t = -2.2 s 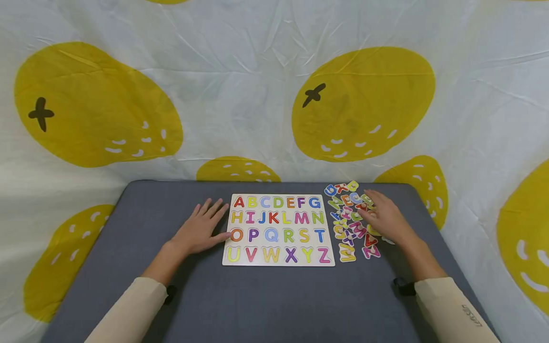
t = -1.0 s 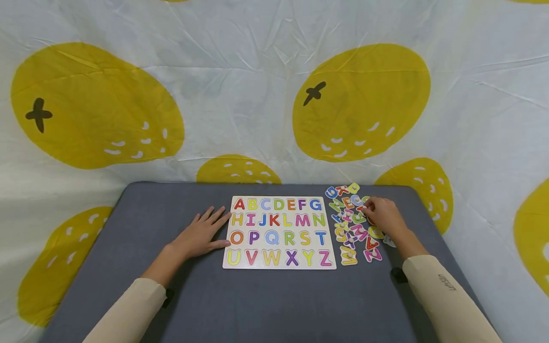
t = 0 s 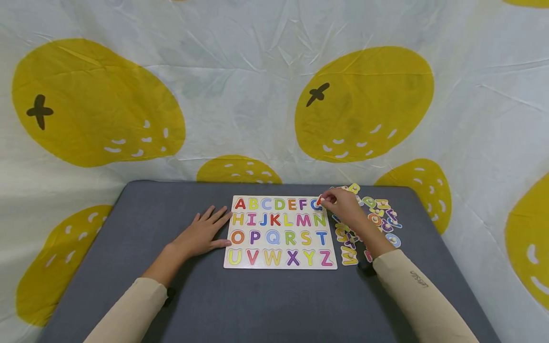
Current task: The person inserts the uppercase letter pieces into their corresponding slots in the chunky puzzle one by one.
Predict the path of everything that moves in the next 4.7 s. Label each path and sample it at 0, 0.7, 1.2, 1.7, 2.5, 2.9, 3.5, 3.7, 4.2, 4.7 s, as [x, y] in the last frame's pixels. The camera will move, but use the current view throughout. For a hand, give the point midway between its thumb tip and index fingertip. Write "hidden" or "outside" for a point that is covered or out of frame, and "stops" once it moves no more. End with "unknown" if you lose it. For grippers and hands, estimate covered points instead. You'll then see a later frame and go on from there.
red letter A piece: [320, 201] [281, 203] [254, 204] [240, 204] stops
right hand: [328, 202] [287, 204] [261, 204] [245, 203] [246, 200] [265, 197] [316, 194] [334, 193] [361, 189] [362, 189]

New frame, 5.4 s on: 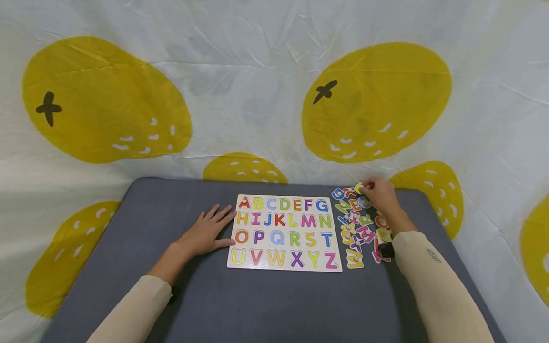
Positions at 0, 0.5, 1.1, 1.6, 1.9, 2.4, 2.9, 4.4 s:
yellow letter B piece: [359, 188] [343, 190] [301, 192] [271, 197] [262, 200] stops
right hand: [368, 189] [351, 191] [308, 194] [277, 198] [267, 200] [262, 202] [270, 200] [368, 200]

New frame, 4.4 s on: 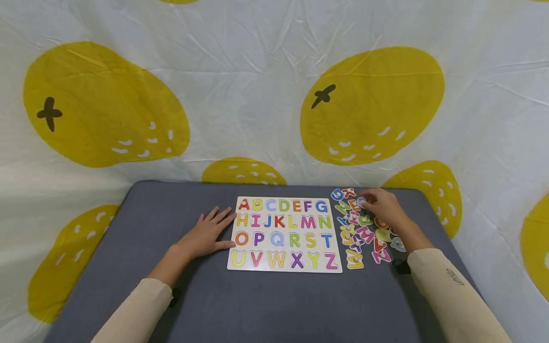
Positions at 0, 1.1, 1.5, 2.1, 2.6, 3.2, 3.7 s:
light blue letter C piece: [362, 202] [361, 200] [345, 198] [314, 201] [288, 204] [271, 205] [270, 205]
right hand: [368, 201] [368, 201] [353, 200] [321, 203] [294, 205] [276, 205] [277, 205]

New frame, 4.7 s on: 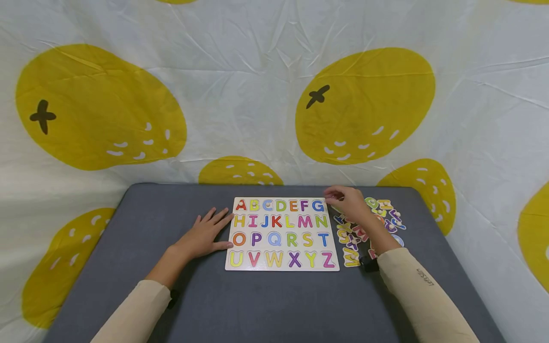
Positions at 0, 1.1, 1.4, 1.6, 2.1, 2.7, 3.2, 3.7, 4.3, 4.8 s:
green letter D piece: [371, 202] [370, 202] [370, 202] [367, 200] [350, 200] [315, 204] [292, 205] [280, 204] stops
right hand: [332, 197] [378, 202] [378, 202] [376, 200] [359, 199] [322, 205] [298, 205] [286, 206] [292, 202] [323, 199]

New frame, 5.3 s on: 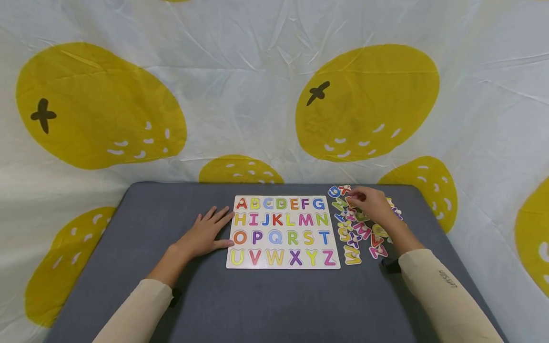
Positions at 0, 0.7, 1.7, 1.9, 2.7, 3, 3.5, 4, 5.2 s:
orange letter E piece: [351, 201] [350, 201] [341, 199] [331, 199] [295, 203] stops
right hand: [355, 199] [359, 202] [348, 200] [339, 201] [301, 204] [299, 205] [299, 204] [308, 200] [399, 206]

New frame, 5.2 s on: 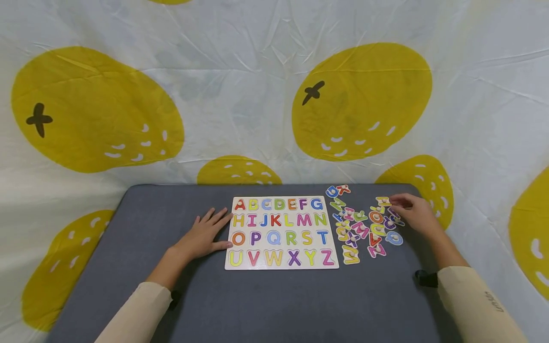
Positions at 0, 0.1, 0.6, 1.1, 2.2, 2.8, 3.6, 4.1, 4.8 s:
purple letter F piece: [392, 212] [392, 212] [394, 212] [391, 207] [338, 204] [312, 203] [304, 204] stops
right hand: [397, 204] [400, 205] [401, 212] [398, 208] [346, 205] [317, 204] [308, 203] [329, 197] [339, 192]

